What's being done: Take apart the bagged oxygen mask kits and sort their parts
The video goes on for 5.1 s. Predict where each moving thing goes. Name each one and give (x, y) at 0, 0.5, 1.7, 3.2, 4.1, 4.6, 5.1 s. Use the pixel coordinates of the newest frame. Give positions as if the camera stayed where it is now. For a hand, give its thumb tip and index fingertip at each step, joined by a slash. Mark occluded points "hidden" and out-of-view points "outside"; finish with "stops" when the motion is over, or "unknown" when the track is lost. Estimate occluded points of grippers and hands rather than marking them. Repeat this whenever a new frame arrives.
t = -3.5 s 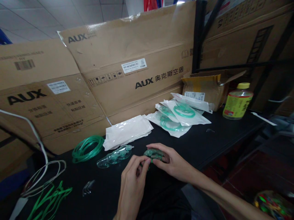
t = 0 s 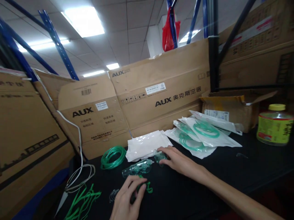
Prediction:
clear green oxygen mask: (160, 157) (152, 158) (147, 165) (152, 162) stops
green elastic strap: (145, 185) (139, 196) (139, 196) hidden hidden hidden hidden
white and clear packaging pouch: (186, 142) (186, 142) (186, 142) (186, 142) (185, 134) (185, 133) (172, 137)
coil of green tubing: (191, 142) (191, 142) (191, 142) (191, 142) (189, 135) (188, 135) (176, 137)
left hand: (145, 187)/(148, 182) (140, 168)/(142, 163) (139, 164)/(141, 160) (152, 174)/(154, 173) (184, 132)/(182, 133) (186, 129)/(185, 130) (162, 128)/(163, 134)
right hand: (162, 162)/(157, 151) (156, 161)/(150, 155) (149, 166)/(143, 157) (176, 175)/(168, 172) (191, 132)/(190, 130) (190, 132)/(190, 127) (192, 133)/(194, 135)

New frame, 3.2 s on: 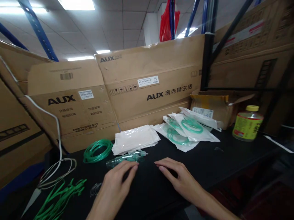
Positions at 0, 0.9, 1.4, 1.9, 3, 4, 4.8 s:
white and clear packaging pouch: (173, 136) (173, 130) (173, 128) (161, 132) (138, 128) (149, 132) (152, 133)
coil of green tubing: (177, 136) (177, 131) (176, 130) (165, 132) (145, 132) (156, 135) (159, 136)
clear green oxygen mask: hidden hidden hidden (157, 121) (136, 119) (147, 123) (148, 125)
left hand: (136, 168)/(140, 167) (172, 127)/(170, 129) (174, 124)/(173, 125) (151, 122)/(151, 128) (128, 132)/(132, 132) (140, 133)/(140, 130) (142, 136)/(141, 132)
right hand: (160, 168)/(153, 165) (178, 128)/(178, 126) (178, 127)/(178, 123) (179, 128)/(181, 131) (157, 139)/(156, 143) (163, 134)/(160, 134) (165, 133)/(162, 130)

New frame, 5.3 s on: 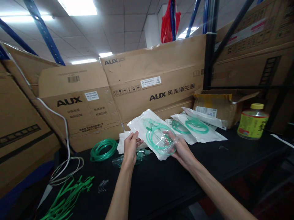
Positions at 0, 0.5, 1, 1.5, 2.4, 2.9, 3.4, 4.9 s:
white and clear packaging pouch: (153, 134) (137, 125) (140, 134) stops
coil of green tubing: (159, 137) (189, 127) (213, 126) (196, 159) (197, 167) (187, 173) (176, 178) (173, 174)
clear green oxygen mask: (149, 125) (173, 118) (191, 115) (172, 149) (169, 156) (161, 169) (154, 173) (139, 189)
green elastic strap: hidden hidden hidden (192, 152) (193, 156) (181, 164) (163, 179) (154, 179)
left hand: (140, 130)/(138, 134) (125, 133)/(126, 133) (128, 133)/(131, 143) (140, 139)/(138, 137) (158, 127)/(155, 125) (168, 173)/(165, 161) (160, 170)/(161, 174) (142, 171)/(142, 166)
right hand: (168, 131)/(164, 134) (199, 117)/(192, 120) (227, 114)/(217, 117) (202, 143)/(196, 148) (195, 146)/(190, 154) (179, 152)/(180, 162) (166, 165)/(160, 159) (164, 158)/(159, 155)

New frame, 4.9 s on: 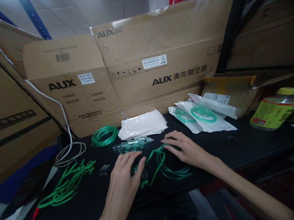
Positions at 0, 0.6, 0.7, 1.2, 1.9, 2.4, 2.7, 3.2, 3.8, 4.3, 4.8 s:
coil of green tubing: (175, 162) (175, 162) (175, 161) (175, 153) (175, 147) (112, 122) (102, 129) (104, 134) stops
clear green oxygen mask: (139, 174) (138, 179) (138, 180) (138, 180) (138, 180) (138, 180) (138, 180) (138, 180) (137, 179) (150, 148) (158, 148)
green elastic strap: (155, 166) (155, 166) (155, 166) (155, 166) (155, 166) (155, 166) (155, 166) (155, 166) (152, 158) (151, 159) (151, 156)
left hand: (142, 159)/(142, 154) (165, 148)/(166, 141) (165, 146)/(166, 141) (165, 140)/(165, 138) (166, 134)/(174, 125) (104, 116)/(104, 113) (93, 127)/(93, 128) (92, 128)/(89, 124) (139, 184)/(138, 172) (147, 147)/(142, 139) (155, 156)/(156, 157)
right hand: (166, 147)/(161, 143) (171, 145)/(164, 139) (171, 144)/(165, 140) (172, 138)/(171, 137) (175, 131)/(170, 133) (186, 132)/(178, 140) (185, 136)/(178, 144) (184, 141)/(179, 146) (149, 177)/(140, 167) (158, 150)/(159, 154) (161, 147)/(162, 146)

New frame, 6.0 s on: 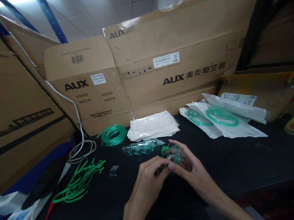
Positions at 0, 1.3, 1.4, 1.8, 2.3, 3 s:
clear green oxygen mask: (175, 155) (183, 153) (181, 154) (175, 160) (179, 163) (174, 169)
green elastic strap: (165, 150) (154, 168) (154, 170) (161, 158) (161, 164) (155, 173)
left hand: (170, 166)/(174, 168) (134, 165)/(130, 181) (135, 164)/(133, 176) (165, 161)/(164, 154) (163, 164)/(162, 166) (160, 166)/(161, 174)
right hand: (170, 161)/(168, 142) (180, 149)/(176, 145) (178, 151)/(175, 146) (172, 169)/(166, 155) (174, 163)/(173, 161) (169, 168)/(164, 166)

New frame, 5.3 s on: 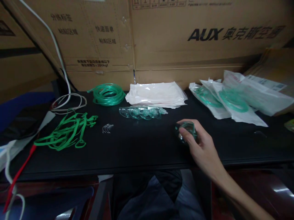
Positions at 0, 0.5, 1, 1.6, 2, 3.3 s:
clear green oxygen mask: (186, 132) (181, 132) (174, 134) (171, 131) (174, 137) (177, 136)
right hand: (179, 128)/(176, 125) (180, 134)/(173, 122) (167, 142)/(166, 125) (170, 136)/(166, 124) (169, 139)/(166, 132) (173, 135)/(167, 132)

